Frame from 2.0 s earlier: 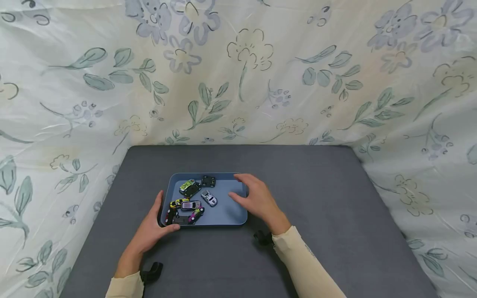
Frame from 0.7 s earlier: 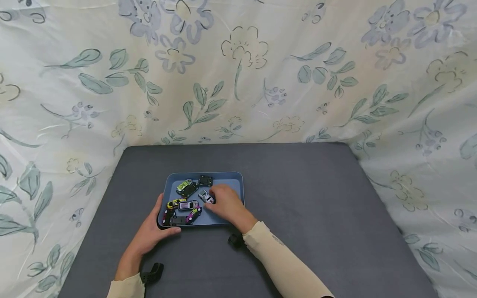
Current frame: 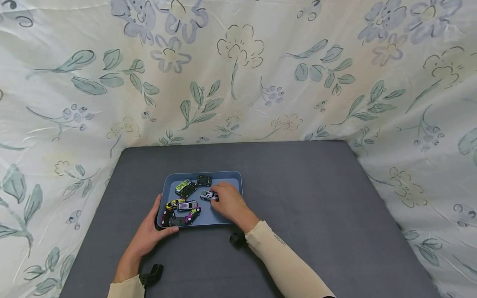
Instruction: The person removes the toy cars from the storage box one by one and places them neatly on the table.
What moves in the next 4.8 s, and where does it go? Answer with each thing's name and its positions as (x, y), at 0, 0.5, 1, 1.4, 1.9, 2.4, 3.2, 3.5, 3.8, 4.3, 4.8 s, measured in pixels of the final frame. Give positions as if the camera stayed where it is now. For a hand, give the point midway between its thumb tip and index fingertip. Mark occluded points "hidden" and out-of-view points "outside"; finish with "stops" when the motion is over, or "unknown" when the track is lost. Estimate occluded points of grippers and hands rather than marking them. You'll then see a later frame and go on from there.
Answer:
white and blue toy car: (209, 196) (213, 190) (219, 188) (226, 185) (234, 181) (241, 178) (251, 177) (252, 178) (253, 181) stops
right hand: (212, 195) (215, 190) (222, 188) (229, 185) (238, 182) (245, 178) (255, 177) (256, 177) (257, 180) stops

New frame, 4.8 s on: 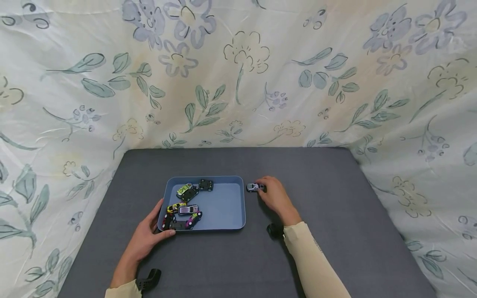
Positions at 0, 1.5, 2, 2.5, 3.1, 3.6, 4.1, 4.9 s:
right hand: (259, 187) (213, 183) (208, 186) (203, 186) (203, 188) (204, 189) (204, 192) (207, 194)

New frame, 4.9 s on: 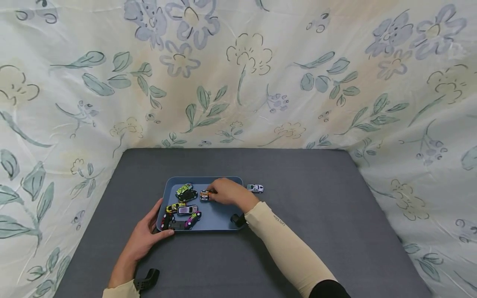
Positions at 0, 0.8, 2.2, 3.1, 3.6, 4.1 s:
orange and white toy car: (206, 195) (210, 195) (229, 191) (241, 190) (247, 189) (252, 192)
right hand: (208, 196) (212, 197) (232, 192) (244, 192) (250, 191) (255, 193)

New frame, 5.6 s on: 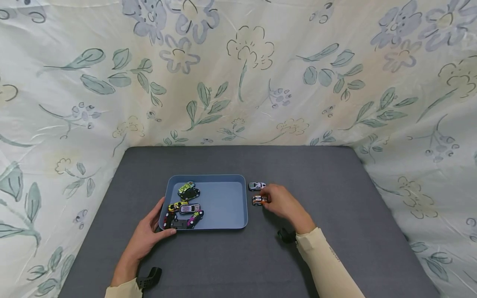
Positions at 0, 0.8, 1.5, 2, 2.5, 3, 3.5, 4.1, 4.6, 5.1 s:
purple and green toy car: (195, 219) (195, 219) (195, 219) (195, 219) (195, 219) (195, 220) (192, 221) (192, 219) (204, 210) (215, 211)
right hand: (264, 202) (263, 198) (246, 193) (220, 204) (203, 213) (194, 221) (191, 223) (190, 220) (201, 207) (219, 204)

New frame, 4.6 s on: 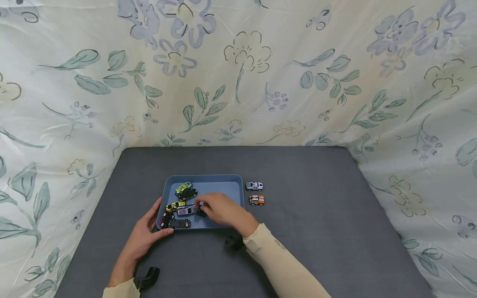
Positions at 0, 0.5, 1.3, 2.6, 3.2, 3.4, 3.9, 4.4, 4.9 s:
purple and green toy car: (201, 210) (212, 212) (211, 213) (212, 211) (216, 208) (216, 208) (219, 207) (224, 207) (232, 205)
right hand: (199, 208) (216, 204) (213, 213) (217, 212) (220, 210) (220, 209) (224, 209) (229, 208) (237, 207)

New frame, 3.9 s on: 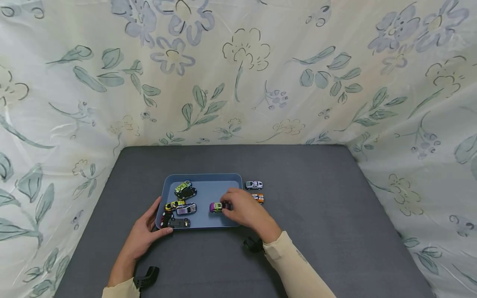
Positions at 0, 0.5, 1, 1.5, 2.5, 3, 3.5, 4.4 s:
purple and green toy car: (218, 207) (222, 207) (230, 205) (238, 205) (255, 209) (255, 211) stops
right hand: (222, 208) (227, 208) (236, 207) (244, 208) (260, 210) stops

